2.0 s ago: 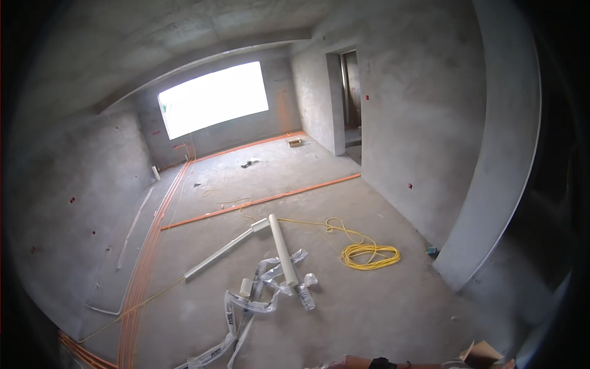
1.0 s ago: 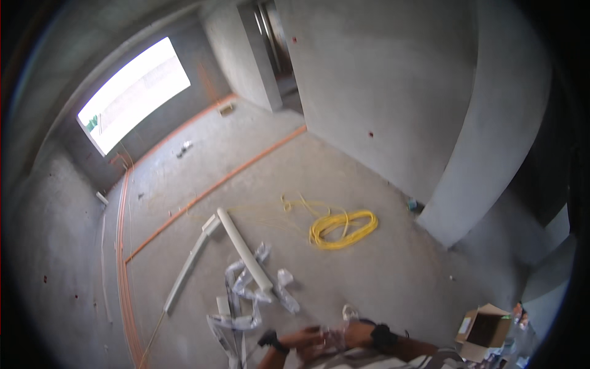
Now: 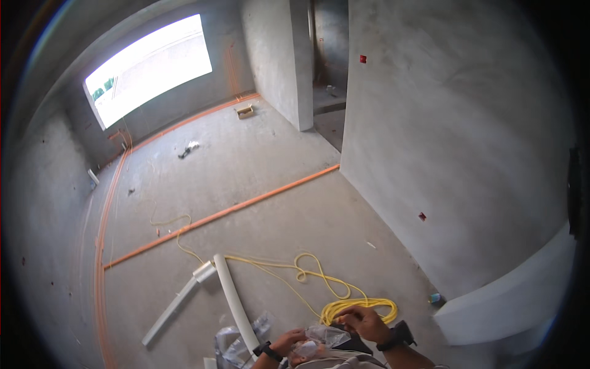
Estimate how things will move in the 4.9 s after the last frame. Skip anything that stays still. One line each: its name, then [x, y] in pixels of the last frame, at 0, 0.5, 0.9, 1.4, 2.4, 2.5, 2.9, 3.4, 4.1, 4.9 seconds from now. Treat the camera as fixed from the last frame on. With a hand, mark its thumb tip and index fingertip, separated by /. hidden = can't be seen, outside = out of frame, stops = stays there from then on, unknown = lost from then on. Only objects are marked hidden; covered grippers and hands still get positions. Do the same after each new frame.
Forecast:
clear plastic bag of pipe plugs: [320, 341] [290, 234] [286, 172] [282, 126] [316, 88] [321, 86] [336, 77] [357, 81] [385, 77] [395, 79]
orange threaded pipe plug: [341, 319] [309, 215] [283, 151] [287, 112] [345, 80] [349, 78] [361, 77] [384, 89] [403, 100] [420, 114]
left hand: [306, 339]/[312, 335] [279, 225]/[287, 228] [286, 158]/[289, 161] [284, 120]/[288, 122] [318, 86]/[319, 88] [323, 84]/[324, 86] [339, 76]/[340, 78] [360, 80]/[360, 81] [388, 76]/[387, 79] [397, 81]/[396, 83]
right hand: [345, 319]/[341, 317] [309, 216]/[306, 216] [284, 150]/[280, 152] [287, 112]/[286, 114] [343, 80]/[346, 80] [347, 78]/[350, 78] [360, 76]/[362, 77] [383, 89]/[384, 90] [404, 98]/[404, 101] [420, 113]/[420, 114]

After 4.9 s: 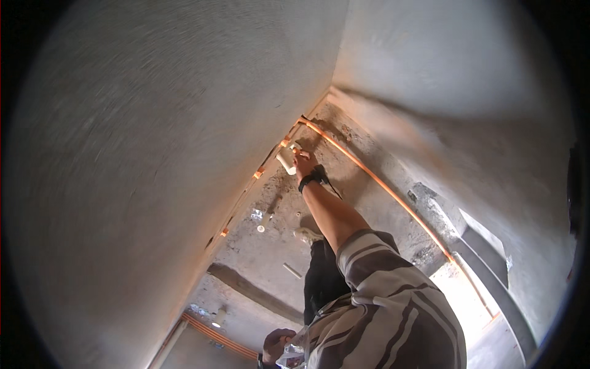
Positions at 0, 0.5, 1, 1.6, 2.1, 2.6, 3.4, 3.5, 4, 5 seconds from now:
clear plastic bag of pipe plugs: [294, 352] [279, 350] [275, 348] [281, 346] [280, 347] [278, 351] [282, 344] stops
orange threaded pipe plug: [297, 151] [290, 143] [287, 143] [292, 141] [289, 143] [280, 148] [293, 141] [292, 142] [299, 140] [284, 145]
left hand: [288, 339]/[289, 333] [274, 330]/[278, 326] [268, 326]/[275, 324] [272, 328]/[280, 324] [277, 325]/[282, 323] [273, 328]/[279, 327] [279, 323]/[283, 322] stops
right hand: [293, 150]/[297, 150] [290, 148]/[293, 146] [291, 143]/[289, 150] [294, 141]/[291, 149] [293, 142]/[291, 153] [293, 143]/[287, 154] [297, 138]/[290, 152] [297, 138]/[289, 153] [301, 137]/[297, 148] [291, 146]/[284, 156]

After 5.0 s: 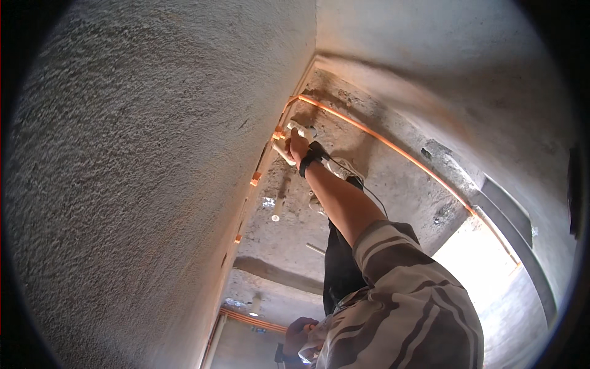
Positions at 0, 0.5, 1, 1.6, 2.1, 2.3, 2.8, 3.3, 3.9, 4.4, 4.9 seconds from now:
orange threaded pipe plug: [282, 135] [270, 142] [280, 136] [279, 137] [291, 160] stops
orange threaded pipe plug: hidden hidden hidden hidden hidden hidden [284, 232] [271, 181] [267, 172] stops
left hand: [310, 324]/[314, 320] [307, 327]/[313, 323] [307, 324]/[312, 320] [309, 328]/[313, 323] [305, 334]/[309, 324] [312, 332]/[315, 320] [302, 338]/[306, 312] [297, 340]/[302, 320] [300, 341]/[304, 322] [303, 342]/[306, 326] [305, 342]/[307, 326]
right hand: [291, 128]/[285, 141] [282, 130]/[280, 141] [293, 121]/[290, 131] [285, 130]/[284, 136] [277, 192]/[281, 186] [301, 322]/[294, 317] [287, 236]/[284, 231] [270, 178]/[271, 175] [265, 174]/[270, 168] [268, 170]/[271, 166] [270, 166]/[267, 175]

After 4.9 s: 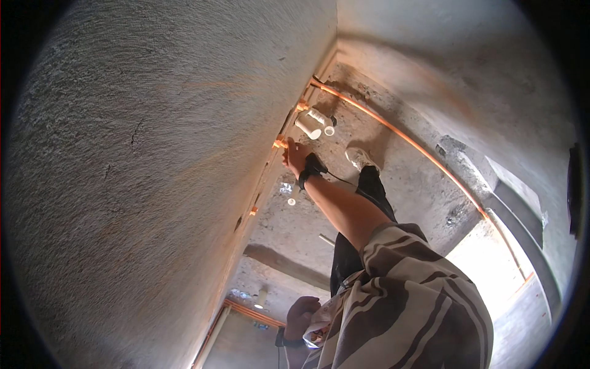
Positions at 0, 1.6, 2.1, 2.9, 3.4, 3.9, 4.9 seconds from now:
orange threaded pipe plug: [284, 144] [273, 152] [292, 139] [284, 143] [282, 145] [273, 150] [285, 140]
right hand: [286, 138]/[283, 148] [279, 143]/[277, 159] [296, 131]/[293, 142] [287, 137]/[281, 151] [285, 141]/[281, 153] [279, 143]/[274, 161] [285, 137]/[288, 145]

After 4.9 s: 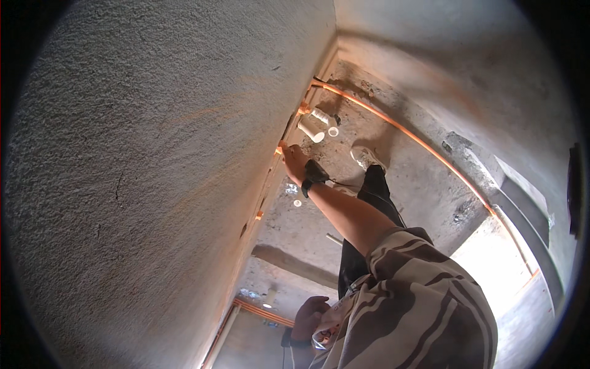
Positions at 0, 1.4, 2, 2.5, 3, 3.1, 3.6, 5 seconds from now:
clear plastic bag of pipe plugs: [328, 327] [328, 328] [326, 327] [328, 324] [335, 328] [340, 321] [336, 338] [296, 342]
left hand: [321, 313]/[324, 298] [318, 314]/[323, 299] [319, 312]/[321, 299] [320, 309]/[322, 296] [330, 309]/[330, 295] [330, 309]/[331, 293] [304, 333]/[325, 315] [282, 341]/[287, 335]
right hand: [283, 144]/[287, 151] [285, 149]/[285, 154] [284, 149]/[281, 158] [302, 112]/[302, 118] [283, 146]/[293, 157] [293, 211]/[305, 211] [338, 354]/[332, 349] [273, 232]/[273, 226]

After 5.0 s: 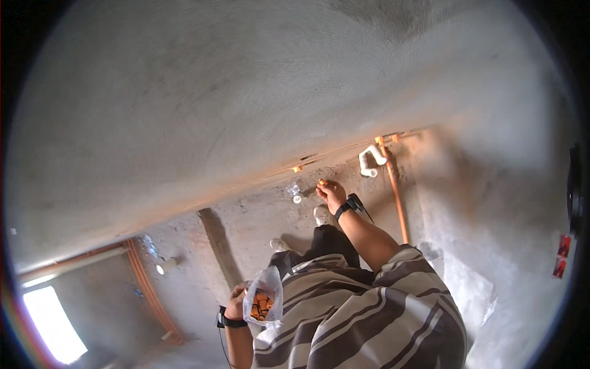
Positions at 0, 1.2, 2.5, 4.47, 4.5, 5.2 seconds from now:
clear plastic bag of pipe plugs: [264, 301] [205, 277] [207, 283] [212, 278] [213, 277] [202, 282]
orange threaded pipe plug: [322, 183] [300, 173] [298, 172] [311, 175] [312, 175] [293, 171]
left hand: [245, 291]/[257, 287] [203, 266]/[211, 269] [209, 272]/[213, 277] [209, 268]/[217, 279] [215, 265]/[222, 277] [198, 264]/[206, 274]
right hand: [320, 184]/[322, 180] [303, 174]/[303, 174] [300, 170]/[298, 172] [309, 173]/[298, 176] [321, 176]/[310, 177] [302, 170]/[291, 173]

